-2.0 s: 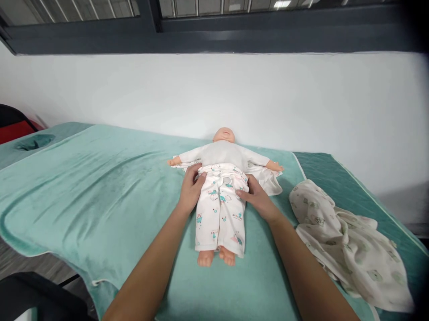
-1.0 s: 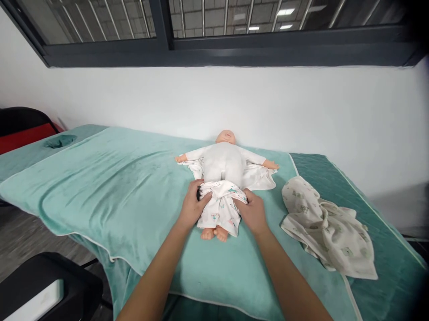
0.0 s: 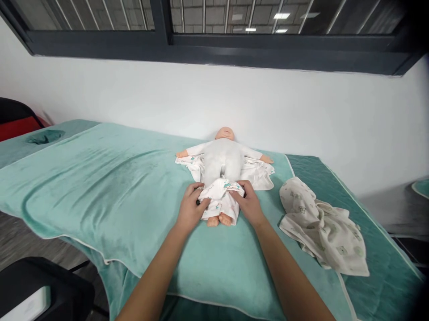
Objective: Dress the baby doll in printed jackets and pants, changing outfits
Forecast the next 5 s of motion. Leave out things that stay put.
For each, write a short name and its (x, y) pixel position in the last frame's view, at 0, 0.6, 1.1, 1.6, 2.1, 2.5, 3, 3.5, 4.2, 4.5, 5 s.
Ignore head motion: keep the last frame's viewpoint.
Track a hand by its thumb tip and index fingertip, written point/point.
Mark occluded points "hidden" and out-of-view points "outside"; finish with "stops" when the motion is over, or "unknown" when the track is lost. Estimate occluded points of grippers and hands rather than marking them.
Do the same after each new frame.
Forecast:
baby doll in white bodysuit: (223, 158) (223, 158) (223, 158) (223, 158) (223, 158) (223, 158) (223, 158) (223, 158) (224, 161) (225, 158) (170, 149)
white pants with teal print: (220, 199) (219, 202) (215, 225) (220, 211) (220, 198) (223, 213) (195, 192) (196, 183) (189, 213) stops
left hand: (207, 195)/(209, 193) (204, 200)/(208, 192) (202, 226)/(198, 230) (195, 194)/(202, 177) (212, 134)/(201, 152) (212, 174)/(184, 171) (161, 57)/(187, 95) (198, 179)/(190, 159) (215, 165)/(216, 168) (219, 160)/(223, 164) (161, 147)/(166, 155)
right hand: (231, 190)/(234, 186) (220, 234)/(229, 210) (232, 242)/(234, 230) (255, 189)/(257, 182) unknown

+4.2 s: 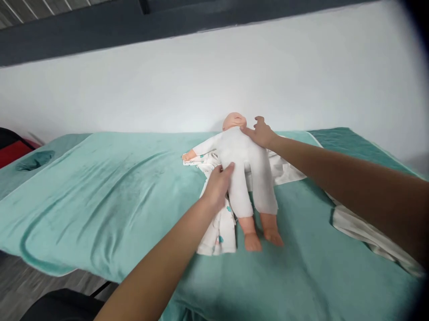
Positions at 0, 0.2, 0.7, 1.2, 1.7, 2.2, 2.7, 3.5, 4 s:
baby doll in white bodysuit: (243, 153) (241, 149) (176, 151) (153, 150) (160, 153) stops
white pants with teal print: (220, 227) (220, 227) (220, 227) (220, 227) (220, 227) (301, 213) (318, 199) (90, 294) outside
white jacket with teal print: (282, 169) (282, 169) (282, 169) (282, 169) (252, 170) (325, 202) (311, 238) outside outside
left hand: (237, 162)/(235, 163) (240, 154)/(242, 157) (163, 151)/(170, 159) (146, 158)/(150, 167) (196, 196)/(188, 184) (280, 203)/(289, 197) (278, 178)/(283, 157) (92, 300)/(58, 300) outside
right hand: (241, 128)/(255, 118) (237, 123)/(248, 121) (178, 129)/(186, 130) unknown

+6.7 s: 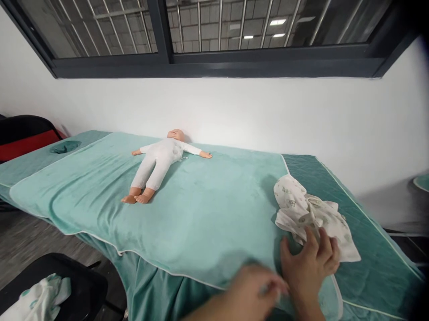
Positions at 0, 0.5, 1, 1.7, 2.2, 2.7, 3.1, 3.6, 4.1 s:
cream jacket with olive print: (293, 201) (282, 190) (246, 188) (245, 193) (244, 194) (239, 195) (230, 202) (224, 204) (222, 208)
cream pants with olive print: (328, 230) (302, 198) (226, 190) (231, 213) (231, 217) (233, 219) (240, 218) (237, 223) (256, 215)
right hand: (287, 237)/(307, 227) (290, 201)/(295, 197) (230, 206)/(225, 197) (239, 200)/(234, 187) (228, 212)/(230, 198) (234, 206)/(234, 204) (244, 197)/(247, 186) (238, 200)/(245, 204) (261, 197)/(261, 198)

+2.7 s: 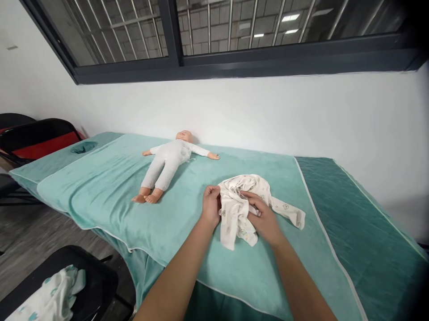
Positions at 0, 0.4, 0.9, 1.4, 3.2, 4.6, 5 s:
cream jacket with olive print: (248, 198) (239, 205) (233, 205) (232, 210) (242, 209) (241, 172) (248, 205)
cream pants with olive print: (241, 223) (249, 222) (245, 228) (265, 221) hidden (335, 216) (335, 216)
left hand: (222, 186)/(219, 190) (225, 188)/(222, 193) (217, 185)/(221, 189) (215, 184)/(218, 185) (218, 183)/(219, 180) (195, 156)/(199, 147) (209, 174)/(202, 179)
right hand: (243, 209)/(242, 207) (254, 200)/(257, 189) (247, 203)/(254, 207) (272, 200)/(272, 202) unknown

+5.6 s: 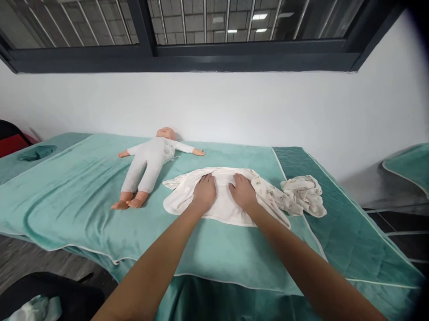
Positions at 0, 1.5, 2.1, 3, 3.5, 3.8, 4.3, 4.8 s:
cream jacket with olive print: (226, 196) (224, 182) (223, 183) (228, 183) (231, 181) (234, 181) (227, 181) (227, 182)
left hand: (213, 183)/(215, 178) (216, 167)/(209, 161) (218, 177)/(211, 170) (214, 178)/(214, 176) (212, 178)/(212, 174) (209, 178)/(211, 173) (184, 180)/(175, 171) (181, 173)/(180, 169)
right hand: (232, 184)/(233, 177) (228, 165)/(232, 159) (227, 173)/(223, 168) (249, 197)/(255, 203) (216, 176)/(211, 170) (212, 173)/(215, 166) unknown

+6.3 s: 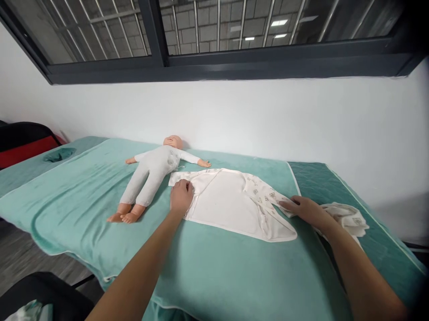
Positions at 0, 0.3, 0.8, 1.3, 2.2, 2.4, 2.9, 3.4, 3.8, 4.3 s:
right hand: (280, 202)/(289, 210) (295, 205)/(293, 200) (291, 198)/(292, 195) (300, 200)/(303, 199) (309, 199)/(310, 188) (303, 202)/(305, 191) (254, 203)/(253, 195) (275, 185)/(273, 177) (248, 196)/(252, 186) (250, 196)/(256, 186)

